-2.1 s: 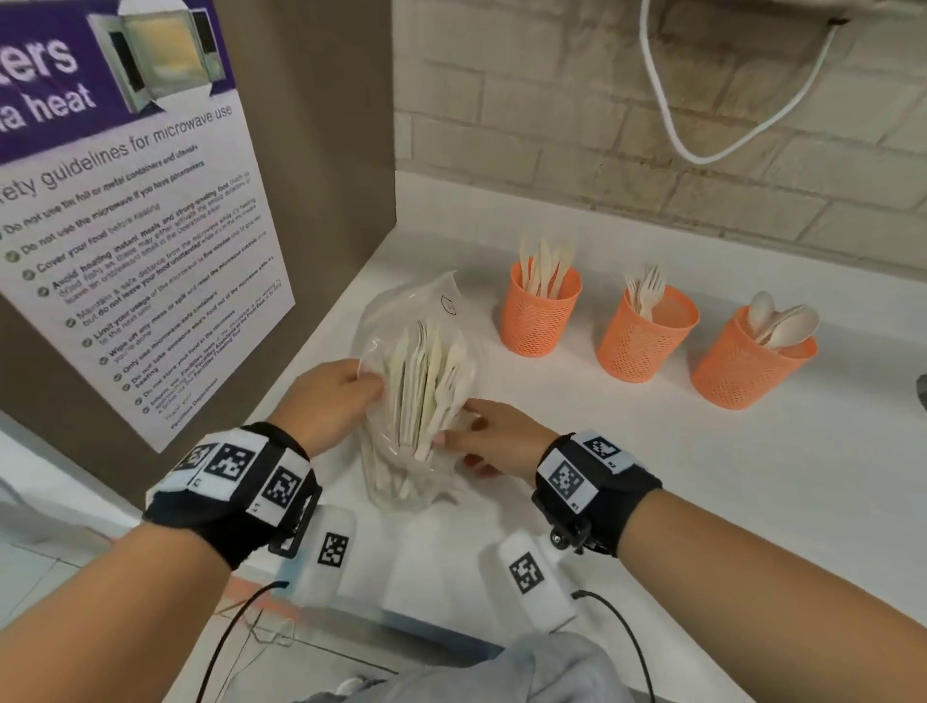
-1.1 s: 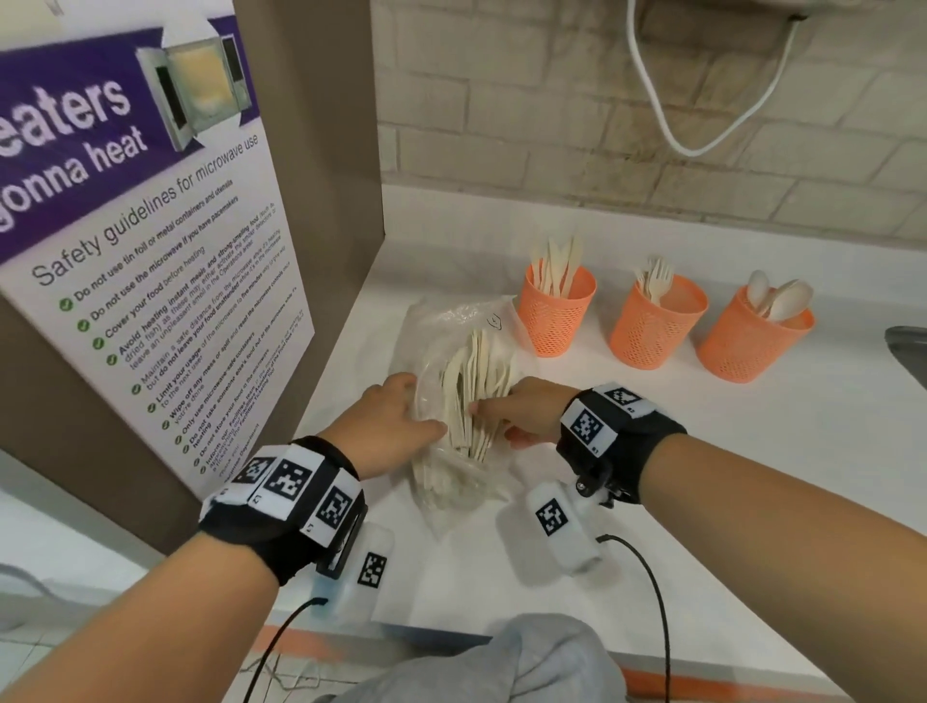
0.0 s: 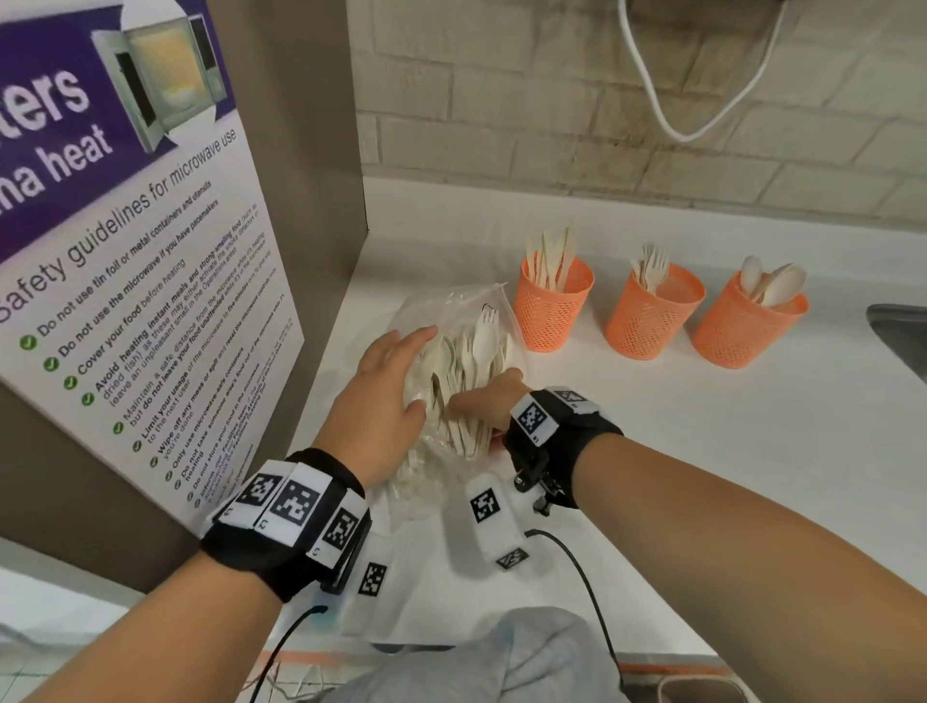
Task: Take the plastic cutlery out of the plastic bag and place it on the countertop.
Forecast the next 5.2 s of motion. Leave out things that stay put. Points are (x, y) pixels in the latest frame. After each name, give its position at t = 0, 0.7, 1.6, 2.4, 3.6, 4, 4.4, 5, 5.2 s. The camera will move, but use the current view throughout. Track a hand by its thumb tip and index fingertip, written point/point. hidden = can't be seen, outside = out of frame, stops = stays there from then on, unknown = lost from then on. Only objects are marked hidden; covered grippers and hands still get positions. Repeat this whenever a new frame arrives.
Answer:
clear plastic bag: (442, 391) (435, 399) (433, 395) (442, 401) (465, 376) (473, 378) (475, 377) (472, 382) (477, 388)
bunch of white plastic cutlery: (471, 377) (474, 381) (473, 370) (477, 357) (811, 418) (835, 423) (839, 428) (812, 433) (812, 433)
left hand: (418, 401)/(438, 327) (427, 413)/(421, 348) (424, 394)/(397, 319) (412, 378)/(424, 322) (505, 414)/(467, 356) (503, 416)/(463, 359) (503, 414)/(462, 360) (478, 399)/(443, 350) (446, 389)/(426, 337)
right hand: (449, 408)/(495, 394) (468, 411)/(481, 421) (455, 403)/(444, 400) (450, 398)/(453, 358) (779, 446)/(793, 446) (814, 421)/(833, 419) (805, 410)/(876, 383) (779, 390)/(803, 369) (664, 381)/(669, 367)

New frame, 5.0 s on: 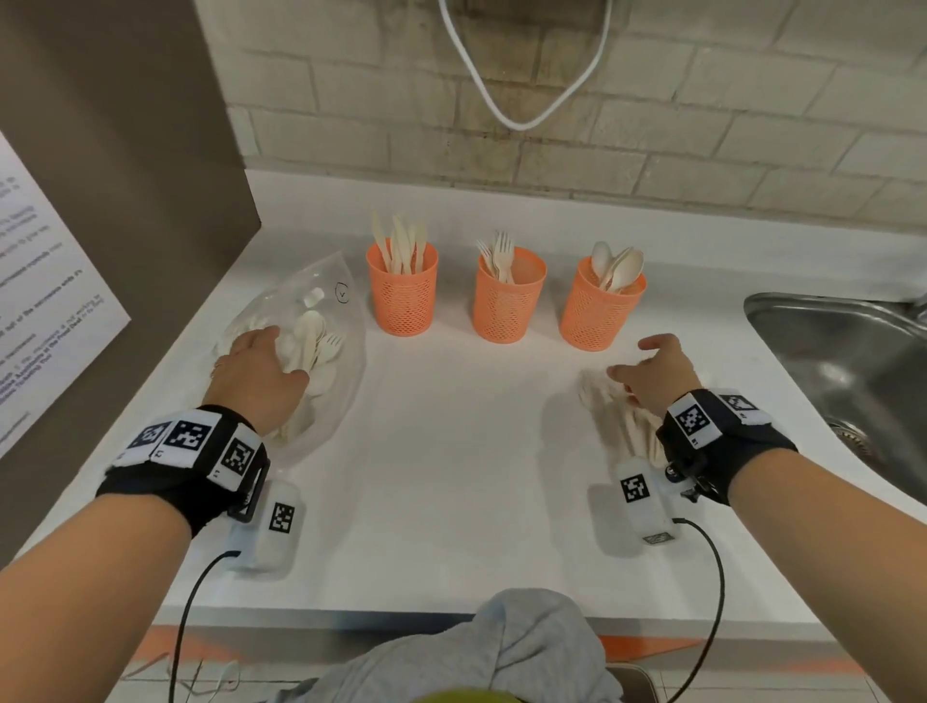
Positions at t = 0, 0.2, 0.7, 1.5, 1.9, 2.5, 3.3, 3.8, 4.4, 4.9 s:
clear plastic bag: (297, 359) (299, 365) (260, 369) (239, 346) (229, 348) (236, 353) (240, 359) (232, 361) stops
bunch of white plastic cutlery: hidden hidden (213, 358) (177, 346) (166, 344) (190, 348) (208, 352) (201, 349) (164, 315) (186, 269)
left hand: (296, 374)/(270, 329) (257, 364)/(248, 315) (239, 408)/(187, 309) (236, 413)/(189, 328) (243, 415)/(187, 330) (228, 414)/(189, 340) (220, 405)/(192, 344) (226, 399)/(192, 344) (193, 382)/(176, 310) (180, 360)/(178, 284)
right hand: (608, 367)/(636, 347) (478, 356)/(488, 343) (298, 400)/(314, 413) (229, 363)/(259, 372) (221, 371)/(245, 382) (222, 374)/(265, 374) (257, 373)/(285, 381) (221, 384)/(254, 377) (234, 368)/(223, 355) (246, 323)/(242, 299)

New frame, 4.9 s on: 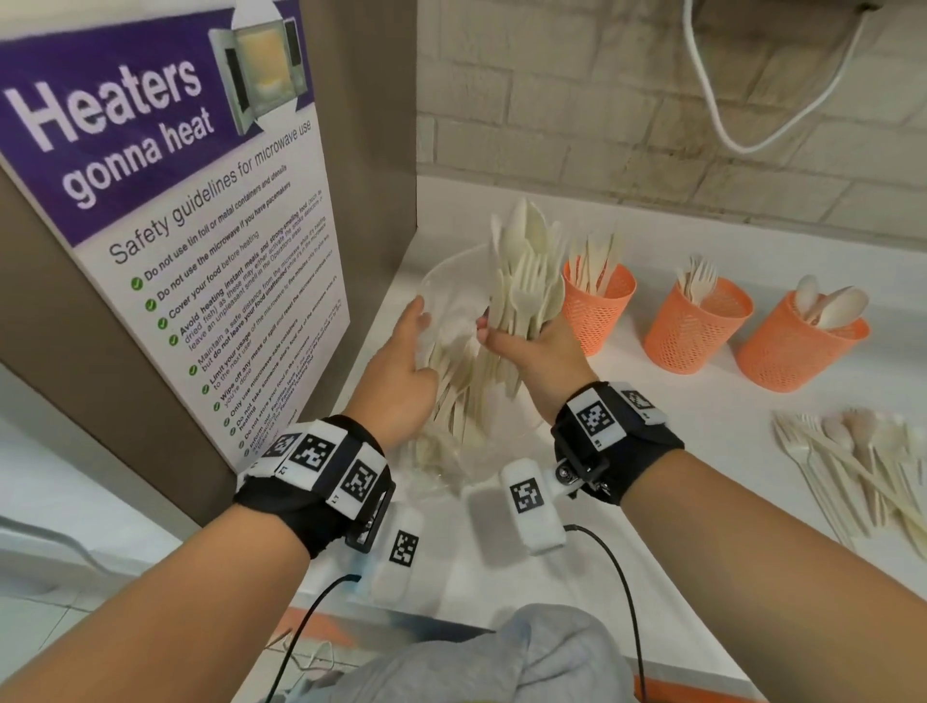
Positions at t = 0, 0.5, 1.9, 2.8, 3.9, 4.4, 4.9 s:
clear plastic bag: (461, 370) (476, 394) (497, 388) (507, 359) (464, 362) (472, 392) (450, 392)
bunch of white plastic cutlery: (521, 297) (503, 345) (553, 321) (813, 450) (824, 449) stops
bunch of white plastic cutlery: (456, 399) (461, 423) (485, 411) hidden (458, 380) (461, 393) (454, 397)
left hand: (420, 371)/(418, 295) (446, 376)/(459, 318) (458, 386)/(478, 322) (523, 387)/(497, 344) (459, 428)/(420, 340) (421, 424)/(393, 337) (439, 428)/(384, 349)
right hand: (483, 339)/(487, 317) (470, 371)/(477, 337) (521, 348)/(526, 325) (842, 442)/(869, 439) (521, 428)/(494, 362) (560, 435)/(535, 432) (475, 402)/(481, 403)

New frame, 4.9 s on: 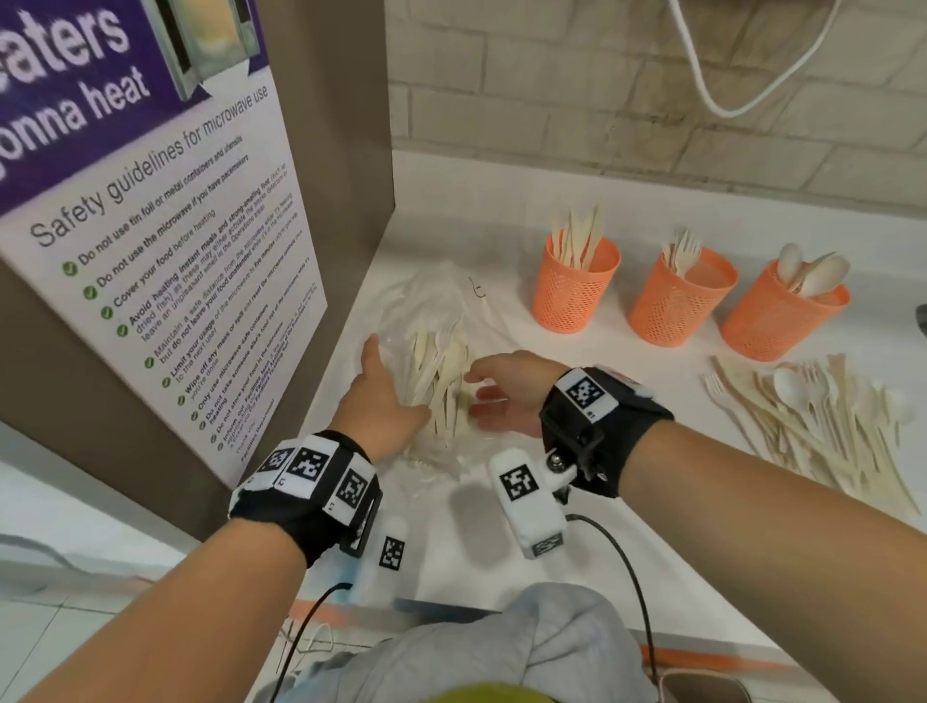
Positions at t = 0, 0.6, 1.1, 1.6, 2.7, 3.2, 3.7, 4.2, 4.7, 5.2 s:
clear plastic bag: (435, 374) (423, 348) (431, 357) (436, 363) (437, 354) (425, 360) (432, 358) (432, 379) (420, 377) (434, 380)
bunch of white plastic cutlery: (439, 380) (430, 369) (440, 375) (445, 380) (436, 368) (440, 364) (458, 353) (462, 356) (444, 350) (473, 355)
left hand: (424, 412)/(365, 333) (423, 416)/(377, 343) (415, 408)/(402, 361) (406, 398)/(388, 364) (411, 403)/(389, 361) (406, 421)/(381, 367) (445, 448)/(409, 366) (456, 461)/(417, 382) (454, 493)/(396, 372) (444, 472)/(393, 364)
right hand: (460, 383)/(466, 385) (396, 368)/(413, 375) (415, 360)/(430, 381) (448, 381)/(462, 392) (400, 407)/(459, 365) (416, 406)/(469, 345) (442, 375)/(469, 374) (447, 373)/(471, 371) (439, 396)/(473, 332) (454, 377)/(472, 363)

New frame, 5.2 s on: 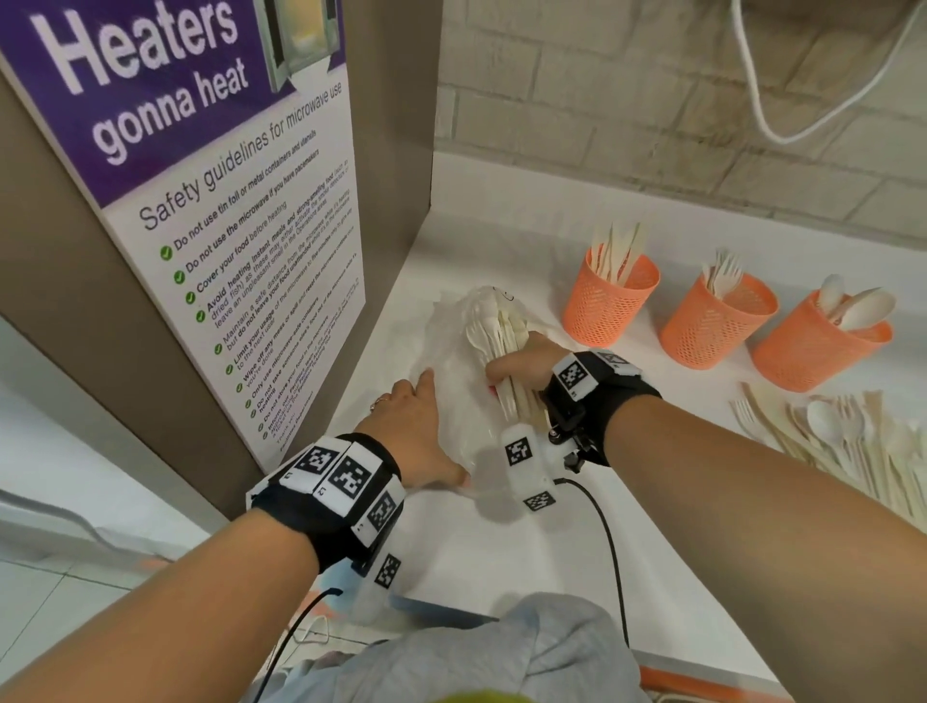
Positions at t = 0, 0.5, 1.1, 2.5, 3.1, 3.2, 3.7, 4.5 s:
clear plastic bag: (466, 384) (469, 357) (472, 369) (461, 361) stops
bunch of white plastic cutlery: (505, 362) (490, 344) (505, 331) (509, 333) (514, 335) (514, 335) (514, 330) (531, 300)
left hand: (472, 477)/(426, 365) (435, 360)/(422, 281) (453, 333)/(440, 252) (511, 372)/(523, 306) (511, 364)/(526, 314) (515, 362)/(529, 321) (525, 321)/(497, 278) (542, 398)/(511, 318)
right hand: (486, 383)/(503, 370) (469, 386)/(467, 357) (485, 387)/(476, 358) (489, 374)/(497, 320) (489, 371)/(496, 325) (490, 365)/(499, 324) (483, 369)/(499, 321) (506, 318)/(510, 295)

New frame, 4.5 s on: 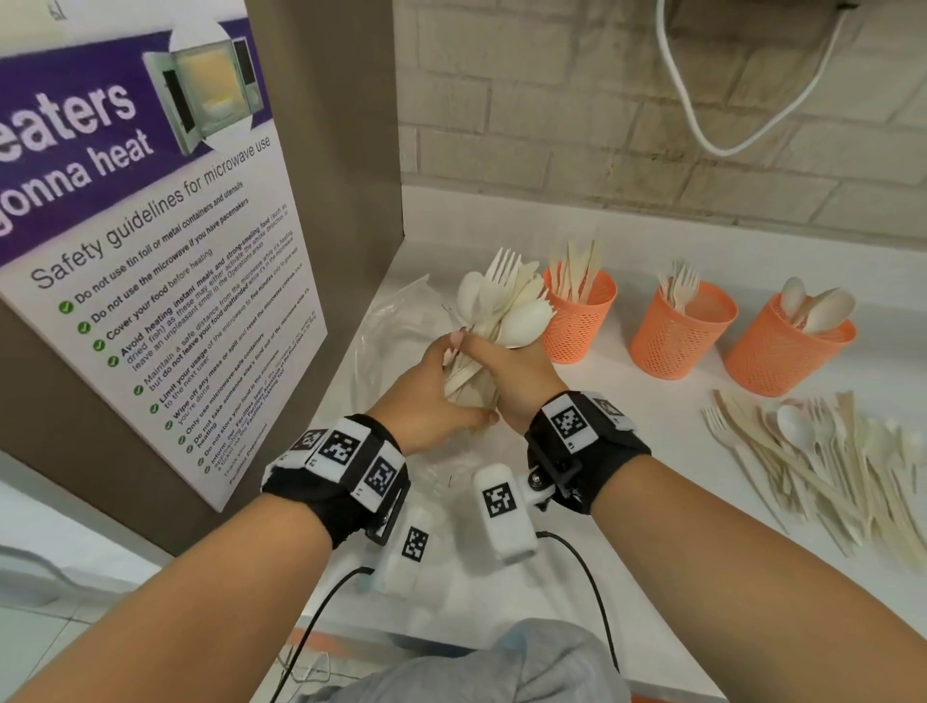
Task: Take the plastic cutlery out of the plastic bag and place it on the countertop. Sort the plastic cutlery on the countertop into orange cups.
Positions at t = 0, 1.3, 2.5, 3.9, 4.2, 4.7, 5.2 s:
bunch of white plastic cutlery: (492, 322) (742, 445) (729, 461) (745, 454) stops
left hand: (494, 418)/(465, 341) (771, 472)/(769, 494) (773, 460)/(732, 473) unknown
right hand: (453, 342)/(456, 319) (773, 434)/(773, 421) (856, 481)/(844, 470) unknown

